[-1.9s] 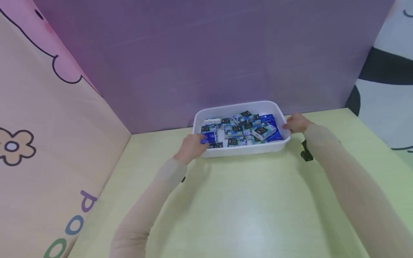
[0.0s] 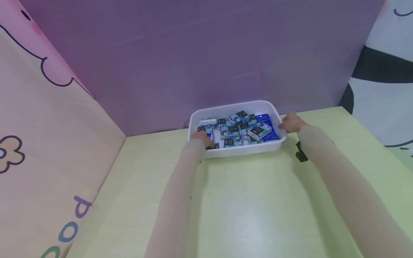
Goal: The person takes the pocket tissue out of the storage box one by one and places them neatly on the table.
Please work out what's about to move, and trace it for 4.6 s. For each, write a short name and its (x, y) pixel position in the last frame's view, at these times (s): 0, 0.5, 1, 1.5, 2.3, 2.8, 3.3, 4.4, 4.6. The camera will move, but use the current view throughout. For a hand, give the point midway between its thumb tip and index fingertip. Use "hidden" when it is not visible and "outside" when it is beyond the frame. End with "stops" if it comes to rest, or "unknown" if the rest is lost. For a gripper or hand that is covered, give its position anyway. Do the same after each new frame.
dark blue tissue pack: (208, 137) (208, 137) (207, 134) (206, 130) (206, 167) (202, 181) (200, 179) (201, 167) (201, 167)
left hand: (212, 145) (211, 144) (209, 140) (208, 130) (210, 165) (204, 178) (204, 180) (205, 170) (206, 170)

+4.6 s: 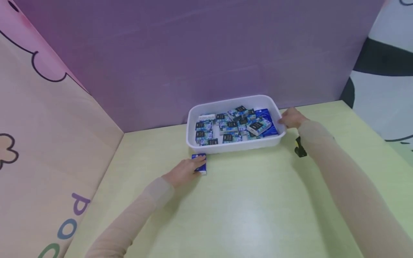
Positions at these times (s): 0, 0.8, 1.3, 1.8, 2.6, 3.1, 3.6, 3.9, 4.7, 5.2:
floral tissue pack with black label: (209, 142) (209, 142) (209, 142) (209, 142) (209, 142) (215, 142) (214, 142) (215, 141) (213, 141) (211, 132)
left hand: (205, 167) (205, 166) (210, 153) (211, 139) (212, 143) (215, 146) (217, 146) (216, 146) (214, 145) (211, 138)

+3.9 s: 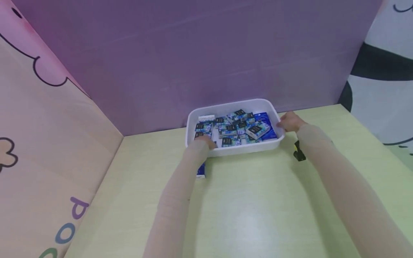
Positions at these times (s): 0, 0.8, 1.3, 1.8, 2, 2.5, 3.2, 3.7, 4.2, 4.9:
floral tissue pack with black label: (214, 144) (212, 144) (209, 135) (220, 149) (220, 159) (219, 185) (217, 175) (214, 168) stops
left hand: (216, 149) (213, 148) (210, 141) (223, 145) (223, 157) (222, 183) (219, 177) (215, 171) stops

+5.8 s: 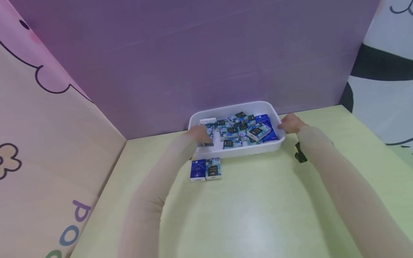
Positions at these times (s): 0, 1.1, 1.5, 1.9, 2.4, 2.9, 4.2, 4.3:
floral tissue pack with black label: (207, 141) (210, 139) (211, 139) (210, 138) (211, 137) (211, 138) (220, 139) (224, 144)
left hand: (210, 140) (213, 142) (213, 142) (214, 143) (214, 143) (214, 143) (220, 137) (224, 141)

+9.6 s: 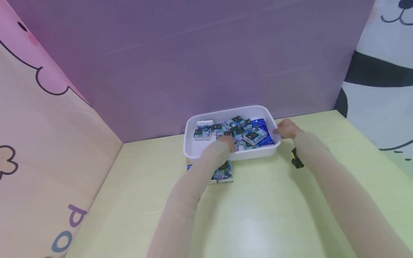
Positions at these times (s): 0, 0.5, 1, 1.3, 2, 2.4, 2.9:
floral tissue pack with black label: (234, 147) (234, 147) (234, 146) (235, 146) (233, 143) (229, 135) (235, 130)
left hand: (234, 149) (237, 152) (235, 150) (235, 148) (236, 149) (230, 140) (235, 132)

